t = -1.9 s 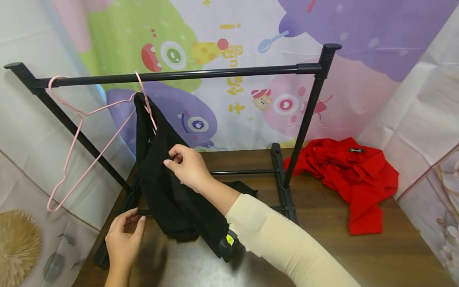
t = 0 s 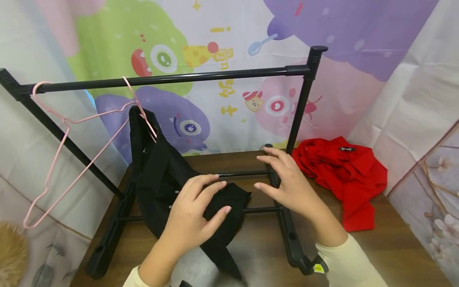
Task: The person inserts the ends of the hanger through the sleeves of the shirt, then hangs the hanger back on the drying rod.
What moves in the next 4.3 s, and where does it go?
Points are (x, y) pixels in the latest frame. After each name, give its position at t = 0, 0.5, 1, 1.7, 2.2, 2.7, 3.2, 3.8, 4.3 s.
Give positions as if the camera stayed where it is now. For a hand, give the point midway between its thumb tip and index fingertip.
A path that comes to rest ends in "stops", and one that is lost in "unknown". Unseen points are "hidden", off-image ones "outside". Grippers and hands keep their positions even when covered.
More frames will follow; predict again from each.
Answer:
red button-up shirt: (344, 170) (344, 170) (344, 170) (344, 170) (344, 170) (330, 156) (326, 161) (331, 173) (332, 176)
left hand: (225, 192) (270, 207) (296, 199) (307, 190) (304, 183) (306, 182) (307, 186) (307, 190) (313, 191)
right hand: (253, 170) (298, 175) (321, 179) (337, 175) (326, 165) (324, 176) (324, 189) (332, 211) (349, 198)

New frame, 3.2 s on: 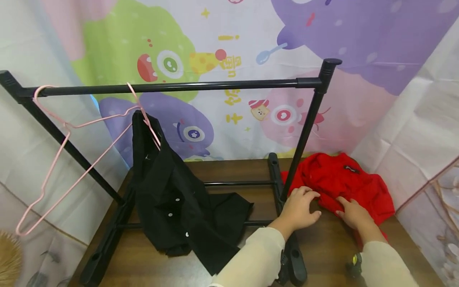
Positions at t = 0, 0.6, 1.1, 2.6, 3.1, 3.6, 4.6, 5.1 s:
red button-up shirt: (339, 183) (346, 201) (348, 205) (352, 214) (346, 213) (327, 216) (247, 222) (228, 221)
left hand: (312, 200) (312, 205) (318, 205) (334, 222) (331, 225) (304, 230) (230, 221) (204, 214)
right hand: (329, 203) (337, 227) (356, 214) (344, 221) unknown

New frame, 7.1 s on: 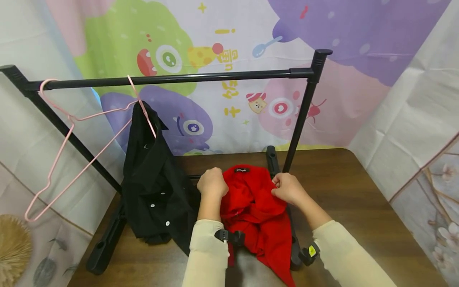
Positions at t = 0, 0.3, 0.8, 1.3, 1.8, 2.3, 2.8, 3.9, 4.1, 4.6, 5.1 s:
red button-up shirt: (255, 210) (256, 206) (253, 208) (247, 212) (247, 212) (249, 212) (251, 212) (251, 205) (252, 196) (253, 198) (253, 207)
left hand: (221, 180) (219, 175) (212, 177) (193, 182) (194, 183) (198, 184) (205, 185) (195, 165) (189, 150) (195, 156) (204, 181)
right hand: (271, 186) (281, 184) (290, 183) (286, 191) (286, 191) (288, 190) (285, 190) (282, 163) (287, 147) (288, 154) (284, 173)

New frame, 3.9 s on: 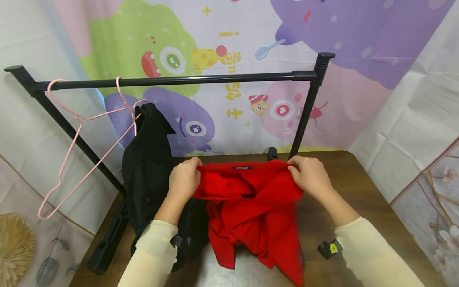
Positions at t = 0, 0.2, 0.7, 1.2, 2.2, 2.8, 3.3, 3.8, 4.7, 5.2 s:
left hand: (197, 166) (192, 151) (198, 157) (206, 182) (203, 181) (151, 157) (89, 146) (75, 150) unknown
right hand: (284, 164) (289, 149) (290, 156) (286, 174) (284, 180) (283, 179) (284, 180) (283, 181) (282, 183) (283, 184)

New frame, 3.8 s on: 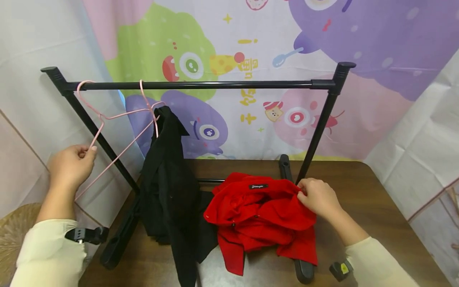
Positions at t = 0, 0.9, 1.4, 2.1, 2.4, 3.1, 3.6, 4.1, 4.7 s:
pink wire hanger: (102, 118) hidden hidden (143, 116) (191, 122) (255, 143) (266, 155) (275, 164) (260, 161)
right hand: (295, 189) (294, 191) (294, 193) (295, 193) (295, 191) (294, 188) (295, 189) (294, 182) (293, 179)

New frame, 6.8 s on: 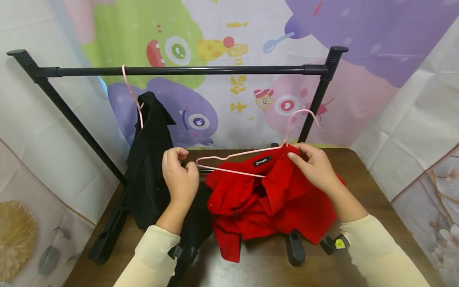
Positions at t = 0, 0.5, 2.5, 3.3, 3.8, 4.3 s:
pink wire hanger: (285, 143) (291, 141) (283, 145) (271, 150) (294, 142) (309, 140)
left hand: (192, 157) (223, 173) (262, 181) (250, 160) (216, 148) (200, 158)
right hand: (283, 152) (287, 150) (278, 151) (271, 154) (290, 148) (303, 147)

